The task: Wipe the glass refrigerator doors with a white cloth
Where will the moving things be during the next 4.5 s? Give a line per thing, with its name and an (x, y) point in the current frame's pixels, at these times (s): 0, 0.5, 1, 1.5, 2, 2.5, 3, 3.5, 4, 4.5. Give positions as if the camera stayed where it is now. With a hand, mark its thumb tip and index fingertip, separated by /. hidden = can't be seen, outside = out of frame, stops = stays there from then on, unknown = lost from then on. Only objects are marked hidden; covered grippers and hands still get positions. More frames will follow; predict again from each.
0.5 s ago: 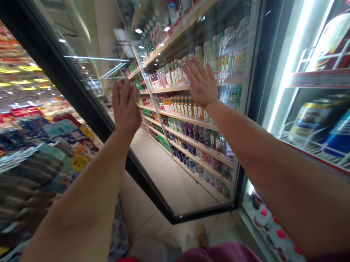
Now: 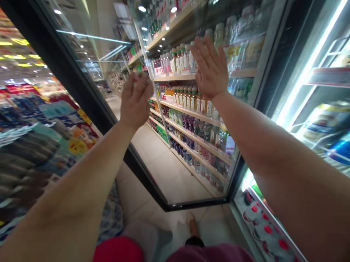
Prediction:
white patterned cloth: (141, 81) (155, 101) (156, 98) (135, 77) (130, 82) (146, 97) (137, 87) (120, 77) (149, 95) (149, 99)
left hand: (152, 96)/(149, 82) (156, 109)/(154, 103) (155, 111)/(164, 103) (140, 91)/(144, 75) (145, 103)/(148, 85) (149, 111)/(155, 98) (147, 109)/(153, 94) (141, 101)/(138, 79) (155, 116)/(160, 99) (151, 118)/(160, 104)

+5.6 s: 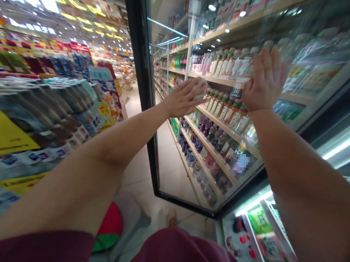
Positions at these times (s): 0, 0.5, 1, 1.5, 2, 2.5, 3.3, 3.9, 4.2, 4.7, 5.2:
white patterned cloth: (200, 89) (197, 98) (187, 76) (192, 72) (200, 60) (198, 62) (180, 96) (160, 62) (174, 54) (178, 46) (203, 71)
left hand: (196, 106)/(207, 93) (190, 113)/(200, 105) (185, 98)/(195, 87) (192, 96)/(200, 81) (193, 93)/(209, 76) (191, 84)/(207, 76) (175, 111)/(189, 101) (172, 81)/(169, 53) (186, 79)/(191, 54) (192, 74)/(186, 44) (205, 98)/(214, 73)
right hand: (248, 81)/(254, 56) (248, 83)/(256, 56) (250, 84)/(257, 56) (253, 80)/(256, 54) (251, 83)/(258, 55) (250, 83)/(259, 55) (252, 81)/(258, 53) (251, 81)/(258, 49) (250, 80)/(257, 53) stops

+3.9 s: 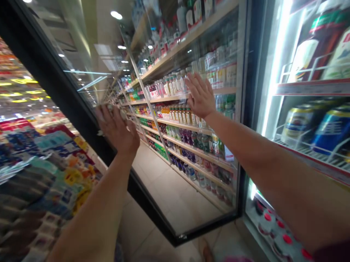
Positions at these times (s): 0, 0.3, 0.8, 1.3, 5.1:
white patterned cloth: (113, 116) (123, 106) (123, 99) (153, 106) hidden
left hand: (132, 124)/(118, 107) (143, 117)/(137, 100) (145, 112)/(129, 95) (166, 123)/(162, 104) unknown

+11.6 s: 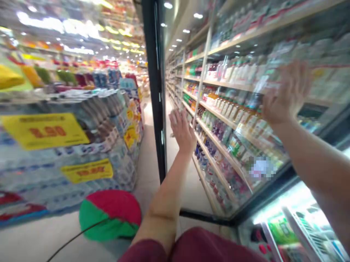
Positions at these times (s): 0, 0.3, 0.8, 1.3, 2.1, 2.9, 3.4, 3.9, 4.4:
white patterned cloth: (177, 119) (189, 109) (198, 91) (211, 109) (203, 92) (205, 83) (209, 98) (212, 105) (218, 93)
left hand: (190, 127)/(184, 113) (196, 120)/(199, 106) (208, 108)/(211, 90) (216, 119)/(224, 106) (208, 107)/(217, 90) (215, 101)/(219, 89) (213, 108)/(221, 97) (215, 115)/(219, 105) (216, 104)/(226, 94)
right hand: (272, 86)/(284, 65) (269, 89)/(279, 66) (272, 89)/(279, 64) (270, 90)/(278, 66) (266, 90)/(272, 67) (268, 90)/(274, 67) stops

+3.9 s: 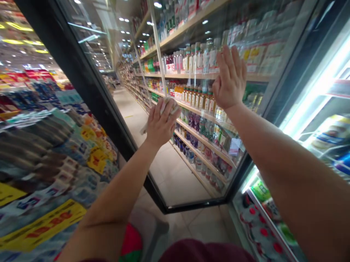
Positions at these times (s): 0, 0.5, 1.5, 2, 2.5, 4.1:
white patterned cloth: (169, 108) (170, 93) (168, 59) (171, 82) (185, 86) hidden
left hand: (175, 117)/(177, 105) (172, 106)/(178, 92) (174, 82)/(187, 64) (176, 92)/(179, 74) (166, 81)/(173, 56) (146, 19)/outside
right hand: (216, 79)/(216, 55) (217, 80)/(216, 56) (218, 79)/(217, 53) (176, 90)/(165, 71) (192, 72)/(188, 73) unknown

